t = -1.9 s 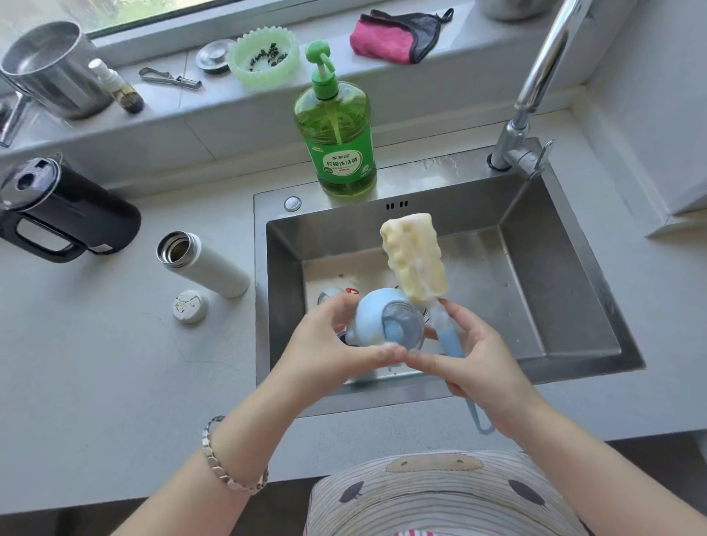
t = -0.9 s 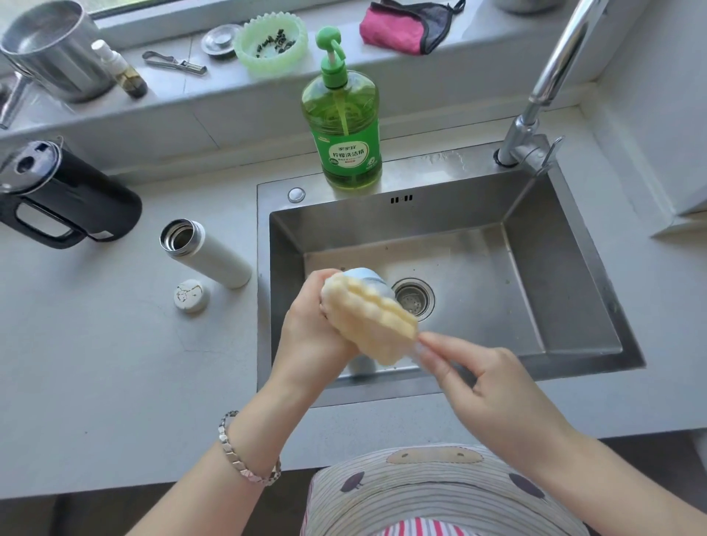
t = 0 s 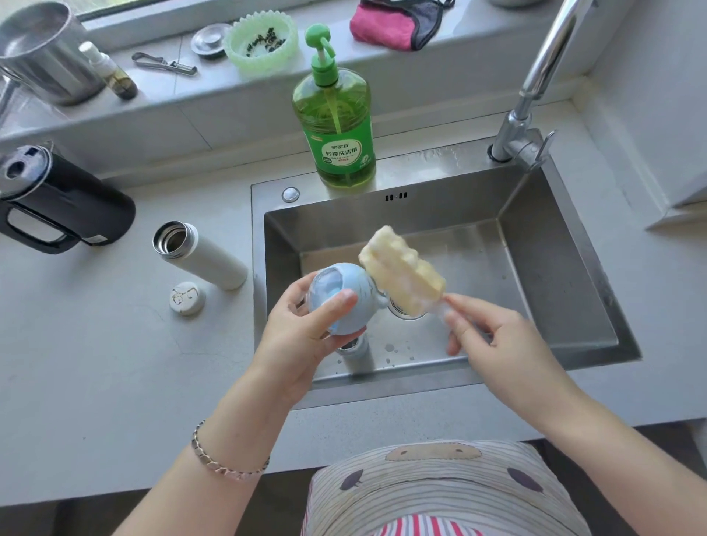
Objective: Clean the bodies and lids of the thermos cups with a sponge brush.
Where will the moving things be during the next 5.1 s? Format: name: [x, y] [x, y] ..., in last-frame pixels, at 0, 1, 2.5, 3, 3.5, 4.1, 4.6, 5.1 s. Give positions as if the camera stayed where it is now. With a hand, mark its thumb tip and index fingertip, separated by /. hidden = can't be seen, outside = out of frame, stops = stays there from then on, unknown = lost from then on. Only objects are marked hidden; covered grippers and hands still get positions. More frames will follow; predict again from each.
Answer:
yellow sponge brush with blue handle: [420, 291] [384, 318] [417, 319] [390, 329] [403, 321] [410, 329] [403, 317] [418, 316]
blue domed thermos lid with loop strap: [342, 297] [327, 280] [346, 320] [339, 321] [346, 318] [335, 310] [345, 322] [308, 326]
left hand: [371, 300]/[341, 275] [327, 253]/[345, 267] [369, 312]/[346, 295] [388, 348]/[352, 285] [388, 351]/[353, 289] [384, 343]/[343, 280] [383, 358]/[349, 295] [337, 347]/[306, 308]
right hand: [445, 311]/[424, 296] [403, 345]/[378, 329] [440, 336]/[421, 323] [420, 358]/[404, 336] [420, 347]/[410, 327] [424, 354]/[408, 338] [414, 339]/[400, 348] [427, 329]/[416, 331]

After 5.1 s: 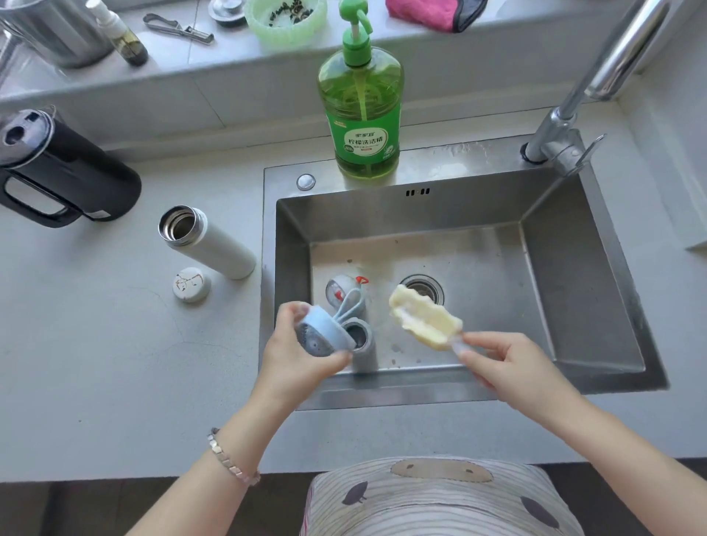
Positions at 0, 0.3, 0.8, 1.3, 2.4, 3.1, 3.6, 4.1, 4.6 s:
yellow sponge brush with blue handle: [442, 329] [450, 302] [418, 279] [394, 278] [424, 309] [475, 286] [465, 296] [439, 326] [490, 279]
blue domed thermos lid with loop strap: [324, 333] [336, 353] [364, 343] stops
white thermos body: [209, 242] [209, 242] [209, 242] [217, 241] [395, 312] [396, 302] [404, 299] [409, 300] [422, 330]
left hand: [351, 353]/[320, 310] [348, 361]/[330, 328] [362, 348]/[352, 308] [205, 255]/[197, 249] [370, 337]/[379, 316] [357, 302]/[371, 309] [357, 302]/[372, 311] [358, 304]/[371, 314] [366, 302]/[374, 312]
right hand: [451, 344]/[439, 345] [455, 319]/[446, 320] [427, 290]/[413, 292] [402, 291]/[393, 291] [452, 335]/[432, 324] [492, 323]/[470, 308] [489, 332]/[471, 318] [463, 364]/[437, 336] [476, 370]/[488, 291]

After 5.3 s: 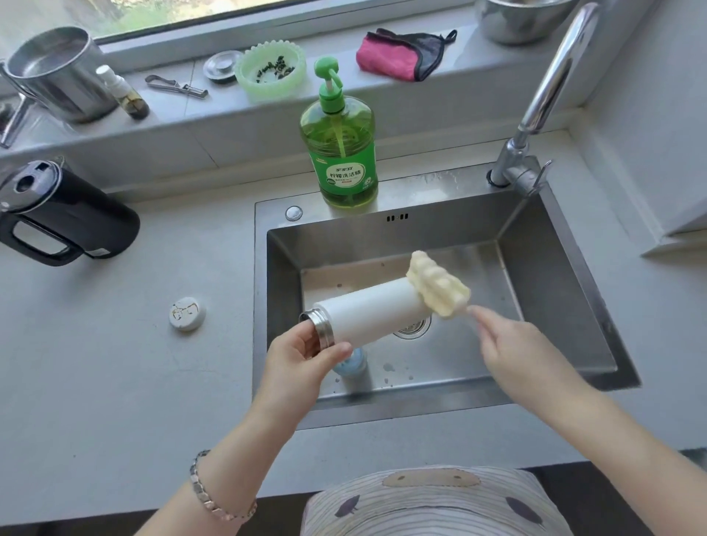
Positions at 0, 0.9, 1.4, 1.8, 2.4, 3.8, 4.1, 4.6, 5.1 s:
yellow sponge brush with blue handle: [450, 296] [456, 296] [412, 329] [465, 290] [487, 279] [448, 312] [447, 303] [456, 291] [439, 300]
white thermos body: [370, 313] [383, 320] [400, 301] [382, 306] [382, 315] [378, 326] [367, 319] [365, 312] [368, 334]
left hand: [349, 348]/[350, 319] [357, 336]/[360, 320] [340, 304]/[358, 314] [337, 301]/[350, 309] [332, 311]/[343, 319] [357, 342]/[356, 353] [328, 323]/[344, 325] [309, 318]/[328, 328] [307, 334]/[326, 347]
right hand: [479, 317]/[459, 311] [480, 320]/[459, 303] [443, 358]/[418, 333] [479, 326]/[456, 300] [494, 310]/[485, 296] [460, 331]/[458, 353] [460, 328]/[462, 349] [471, 321]/[466, 343] [460, 326]/[456, 353]

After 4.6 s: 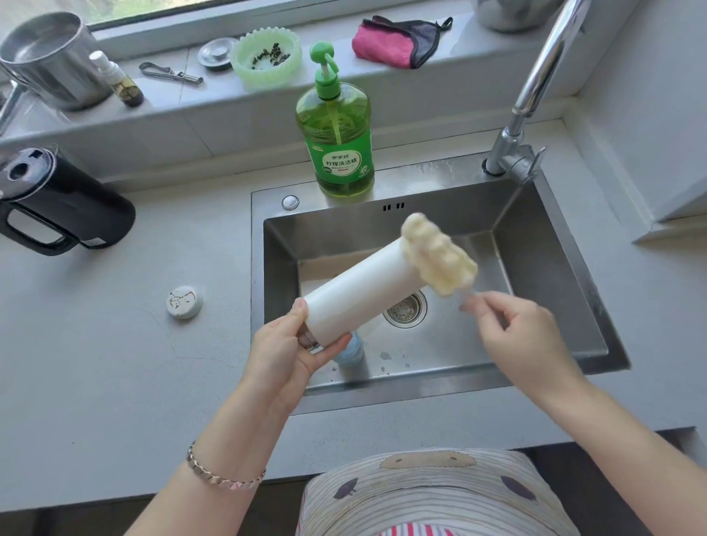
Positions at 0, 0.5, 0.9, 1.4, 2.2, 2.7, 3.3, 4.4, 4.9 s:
yellow sponge brush with blue handle: [452, 272] [435, 280] [451, 288] [454, 290] [456, 285] [433, 299] [437, 312] [443, 308] [434, 306]
white thermos body: [362, 293] [365, 316] [370, 313] [367, 304] [381, 299] [338, 345] [342, 339] [338, 341] [344, 308]
left hand: [306, 299]/[326, 309] [305, 316]/[324, 329] [303, 313]/[324, 328] [299, 310]/[320, 324] [342, 283]/[302, 284] [370, 324]/[348, 307] [375, 343]/[355, 297] [346, 379]/[356, 315] [368, 336]/[353, 272]
right hand: [466, 300]/[461, 322] [455, 305]/[451, 332] [462, 310]/[453, 333] [463, 319]/[454, 342] [420, 325]/[425, 318] [456, 314]/[436, 320] [460, 336]/[450, 329] [473, 309]/[459, 316] [446, 304]/[439, 327]

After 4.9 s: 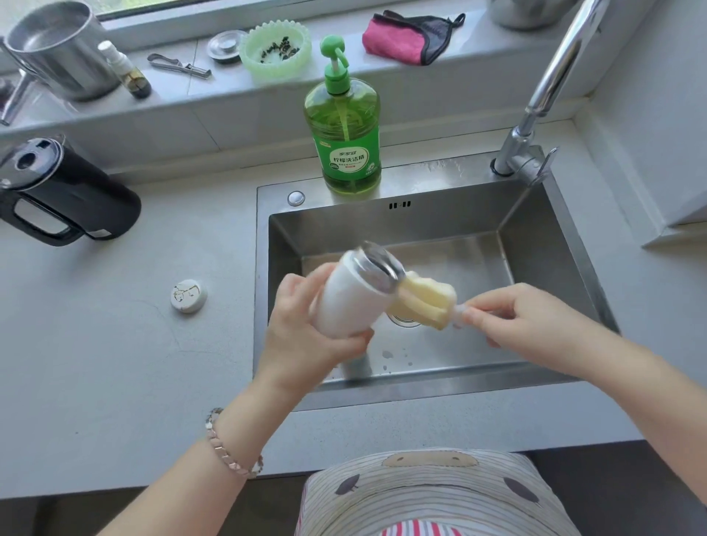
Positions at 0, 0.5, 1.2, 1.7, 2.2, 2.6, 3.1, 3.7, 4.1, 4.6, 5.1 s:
yellow sponge brush with blue handle: [439, 306] [433, 289] [427, 332] [419, 328] [438, 309] [417, 336] [414, 328] [404, 320] [407, 324] [389, 339] [408, 315]
white thermos body: [348, 306] [374, 321] [345, 328] [333, 339] [334, 344] [336, 342] [350, 338] [350, 342] [360, 340] [350, 340] [364, 337]
left hand: [371, 335]/[358, 269] [407, 338]/[381, 284] [359, 351]/[372, 292] [352, 368]/[354, 304] [350, 372]/[347, 306] [356, 370]/[355, 307] [374, 374]/[358, 302] [378, 375]/[361, 321] [385, 374]/[373, 319] [380, 369]/[351, 316] [389, 372]/[372, 316]
right hand: [451, 305]/[443, 328] [444, 304]/[428, 327] [437, 332]/[457, 361] [432, 326]/[453, 356] [453, 307]/[464, 334] [420, 336]/[438, 362] [435, 346]/[418, 344] [429, 307]/[431, 319] [423, 303]/[434, 327] [415, 288]/[398, 334] [467, 227]/[424, 288]

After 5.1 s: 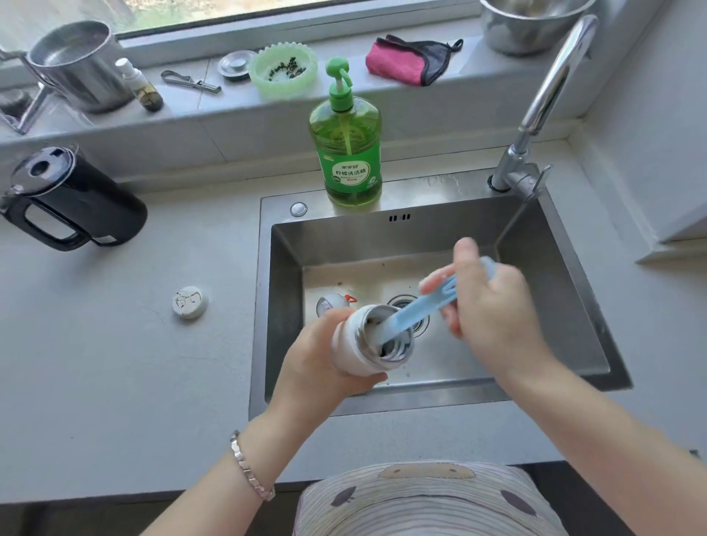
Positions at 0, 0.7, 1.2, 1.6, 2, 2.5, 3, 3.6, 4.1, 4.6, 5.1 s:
yellow sponge brush with blue handle: [404, 319] [398, 342] [412, 318] [399, 325] [382, 352] [392, 326] [416, 318] [433, 295] [409, 298] [385, 302] [368, 282]
white thermos body: [362, 343] [351, 342] [351, 351] [362, 354] [356, 356] [357, 356] [348, 345] [345, 353] [290, 330] [303, 332] [306, 325]
left hand: [386, 379]/[371, 322] [366, 374]/[350, 322] [381, 383]/[362, 326] [389, 391]/[371, 331] [383, 388]/[372, 325] [379, 393]/[370, 337] [369, 383]/[354, 324] [375, 376]/[350, 310] [300, 352]/[277, 347] [305, 346]/[302, 349] [296, 332]/[299, 316]
right hand: [462, 236]/[420, 294] [438, 285]/[400, 330] [489, 243]/[441, 289] [444, 269]/[416, 305] [380, 310]/[380, 343] [416, 277]/[404, 307] [483, 257]/[458, 287] [485, 308]/[472, 307] [448, 305]/[436, 304] [419, 306]/[406, 307] [401, 287]/[389, 283]

